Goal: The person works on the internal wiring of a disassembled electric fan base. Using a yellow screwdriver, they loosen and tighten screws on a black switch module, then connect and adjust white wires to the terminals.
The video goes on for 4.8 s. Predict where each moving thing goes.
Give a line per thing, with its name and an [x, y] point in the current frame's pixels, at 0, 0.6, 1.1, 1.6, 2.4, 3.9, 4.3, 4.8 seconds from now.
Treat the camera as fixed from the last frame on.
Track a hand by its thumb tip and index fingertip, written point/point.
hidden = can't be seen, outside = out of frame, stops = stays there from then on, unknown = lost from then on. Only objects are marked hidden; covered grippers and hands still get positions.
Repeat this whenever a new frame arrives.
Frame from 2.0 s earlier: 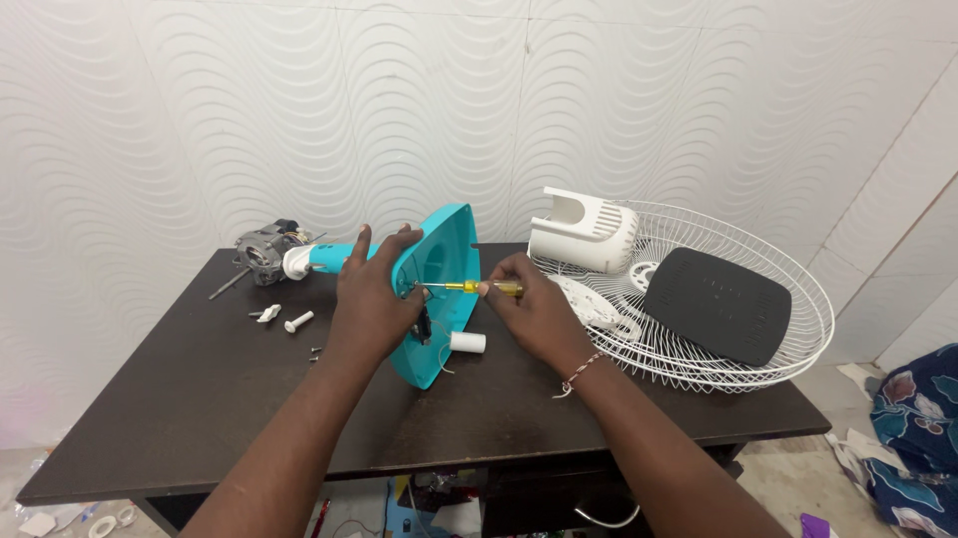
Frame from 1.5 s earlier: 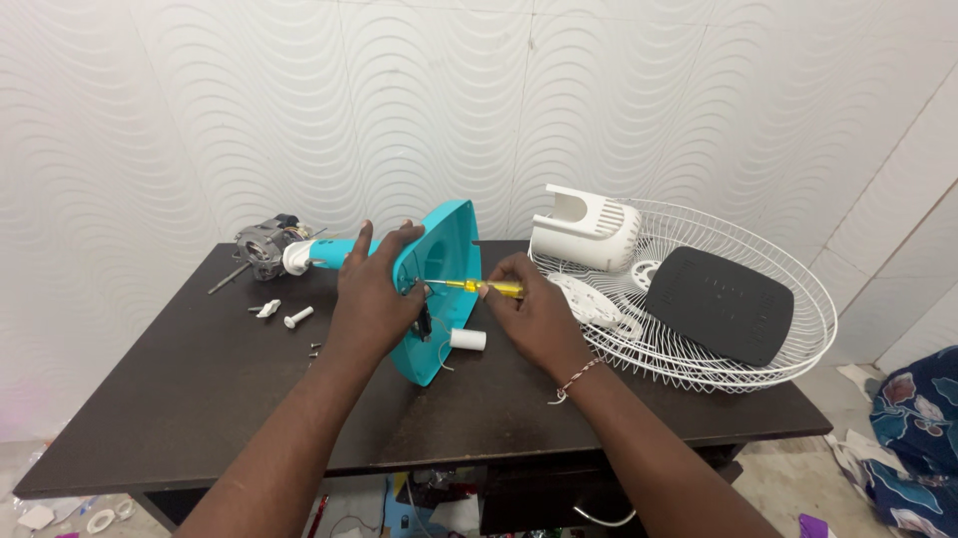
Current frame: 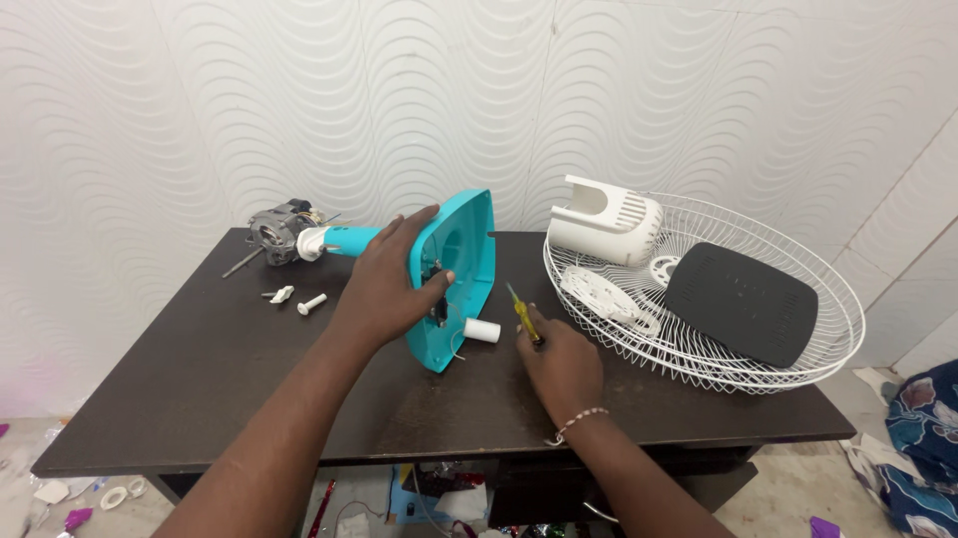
small metal screw: hidden hidden hidden hidden hidden [354, 369] [387, 372] [435, 377]
left hand: [450, 276]/[432, 204] [309, 321]/[301, 299] [320, 357]/[313, 348] [317, 350]/[326, 329] [330, 358]/[334, 342] [345, 378]/[354, 362] [362, 386]/[358, 375] [433, 387]/[425, 374]
right hand: [523, 333]/[528, 308] [510, 348]/[524, 323] [516, 336]/[533, 314] [517, 336]/[528, 316] [516, 330]/[526, 315] [516, 330]/[520, 320] [514, 330]/[516, 319] [469, 380]/[460, 358]

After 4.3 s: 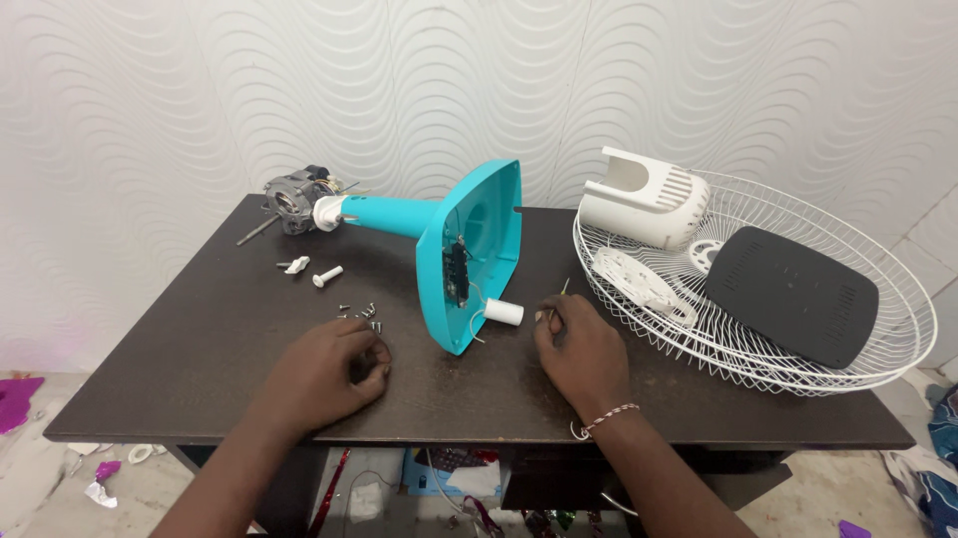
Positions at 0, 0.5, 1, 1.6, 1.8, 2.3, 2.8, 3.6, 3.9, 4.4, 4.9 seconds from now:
small metal screw: [405, 359] [457, 367] [490, 348] [504, 326] [485, 313] [465, 304] stops
left hand: [378, 372]/[374, 360] [454, 378]/[446, 364] [484, 374]/[477, 363] [470, 322]/[407, 261] [471, 317]/[428, 261] [460, 310]/[429, 264] [460, 313]/[425, 262] [466, 311]/[429, 263] [471, 310]/[428, 267] [467, 310]/[426, 265] [470, 312]/[413, 253]
right hand: [542, 320]/[544, 308] [492, 372]/[484, 347] [500, 355]/[491, 351] [514, 332]/[507, 324] [495, 317]/[487, 310] [477, 303]/[473, 304] [475, 307]/[471, 304] stops

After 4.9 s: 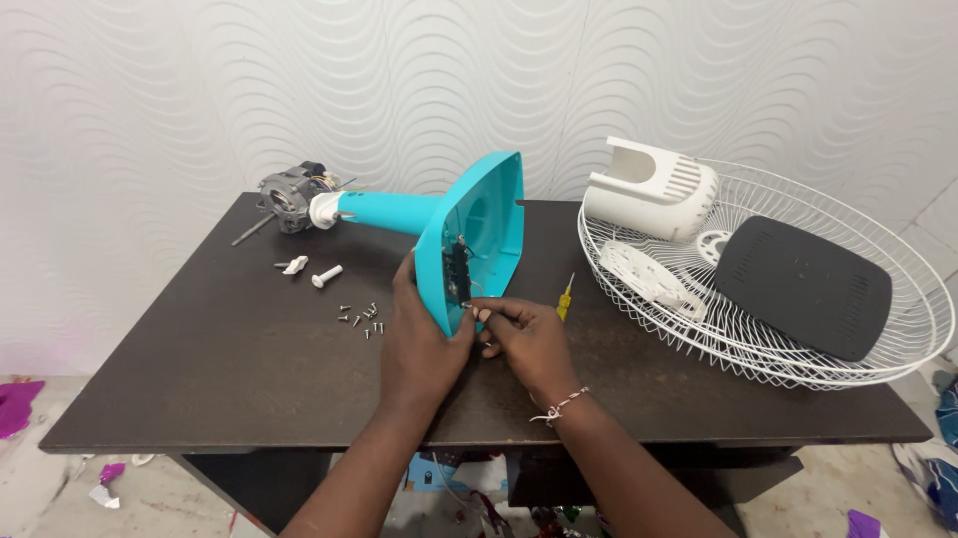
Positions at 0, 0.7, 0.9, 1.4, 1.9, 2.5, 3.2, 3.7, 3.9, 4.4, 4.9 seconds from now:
yellow screwdriver: [564, 302] [563, 311] [569, 318] [537, 302] [533, 317] [531, 318] [529, 313] [526, 306] stops
right hand: [482, 312]/[470, 306] [542, 335]/[559, 306] [558, 333]/[566, 318] [536, 319]/[546, 296] [537, 319]/[537, 317] [537, 322]/[537, 321] [537, 309]/[541, 302] [541, 302]/[547, 305] [539, 301]/[545, 313] [534, 306]/[545, 310] [540, 308]/[552, 304]

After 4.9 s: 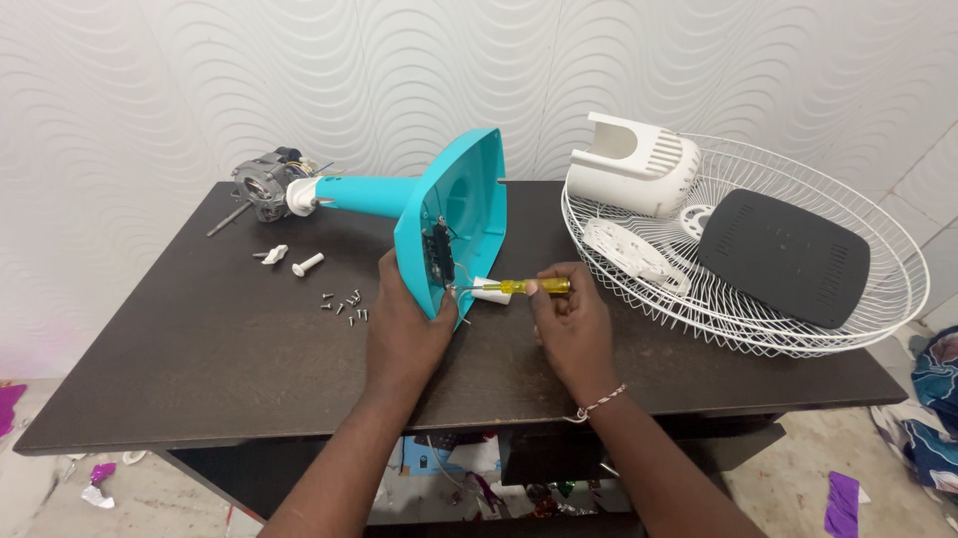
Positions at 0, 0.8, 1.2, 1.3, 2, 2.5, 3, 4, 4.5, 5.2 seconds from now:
right hand: [530, 290]/[542, 286] [533, 279]/[539, 301] [534, 281]/[542, 293] [535, 280]/[540, 302] [533, 291]/[537, 278] [532, 277]/[539, 304] [527, 288]/[531, 288] [523, 298]/[531, 282] [522, 295]/[530, 283] [522, 290]/[542, 318]

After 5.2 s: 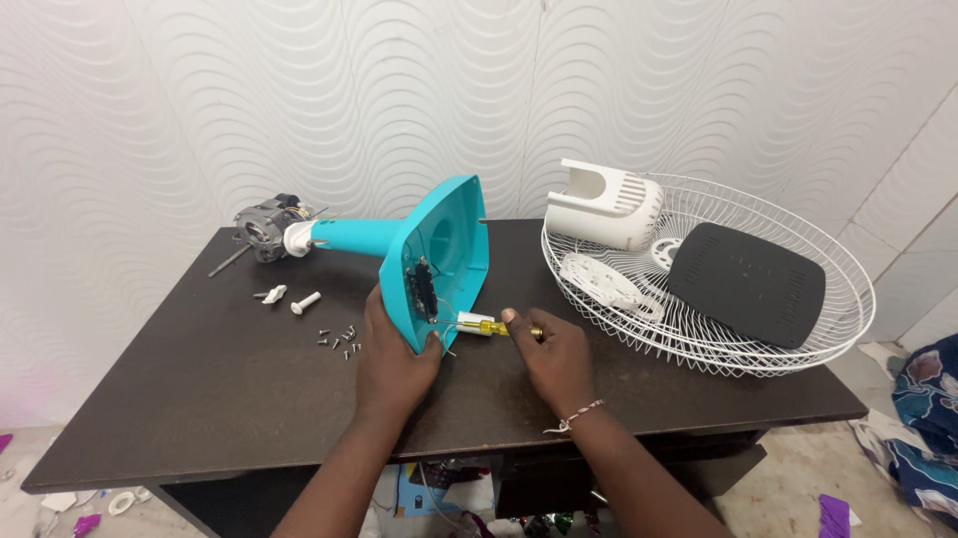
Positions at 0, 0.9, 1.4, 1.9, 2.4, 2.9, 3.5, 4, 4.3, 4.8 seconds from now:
yellow screwdriver: [493, 327] [503, 315] [522, 291] stops
white capacitor with white wires: [473, 323] [473, 323] [473, 319] hidden hidden hidden hidden [463, 308] stops
left hand: [436, 336]/[386, 273] [433, 327]/[391, 275] [432, 314]/[382, 265] [430, 289]/[387, 253] [421, 303]/[378, 268] [420, 300]/[376, 267] [415, 305]/[372, 268] stops
right hand: [506, 315]/[526, 342] [514, 330]/[518, 310] [463, 367]/[460, 356] [455, 306]/[452, 296] [442, 289]/[445, 279] [437, 291]/[444, 290] [441, 286]/[439, 293] [429, 300]/[430, 286] [431, 300]/[429, 294] [439, 291]/[439, 295]

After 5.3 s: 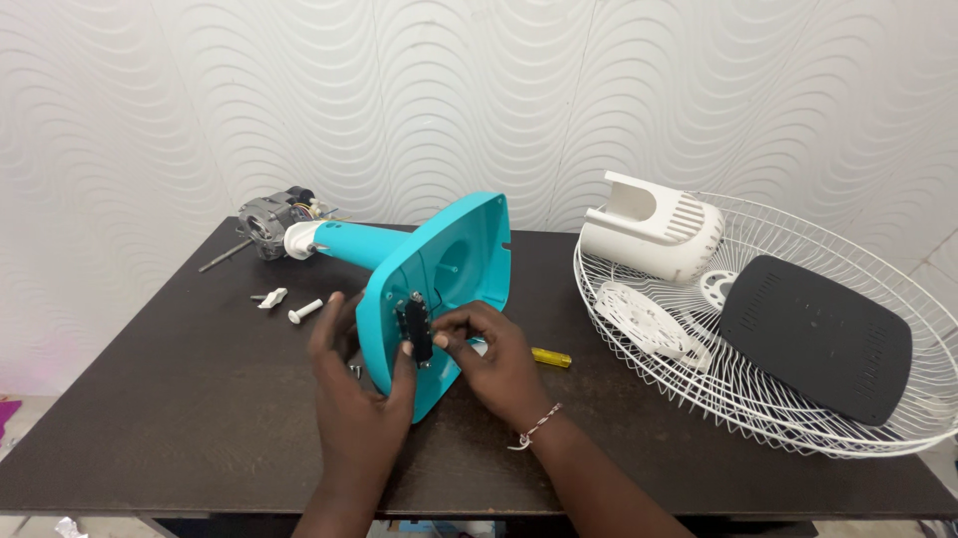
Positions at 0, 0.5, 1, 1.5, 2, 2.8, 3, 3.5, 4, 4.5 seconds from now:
white capacitor with white wires: [477, 345] [476, 346] [477, 346] [476, 346] [478, 348] [479, 348] [481, 348] [464, 360] [472, 337] [466, 340]
left hand: [406, 350]/[337, 299] [427, 358]/[422, 327] [442, 364]/[429, 353] [437, 365]/[419, 359] [424, 364]/[420, 344] [419, 362]/[411, 341] [431, 354]/[344, 311] [430, 339]/[382, 318] [411, 348]/[371, 320] [403, 358]/[364, 334]
right hand: [434, 339]/[435, 326] [440, 351]/[454, 317] [438, 354]/[452, 315] [436, 356]/[451, 321] [434, 359]/[449, 322] [434, 360]/[445, 321] [436, 352]/[441, 325] [444, 333]/[445, 314] [436, 331]/[440, 311] [431, 333]/[433, 318]

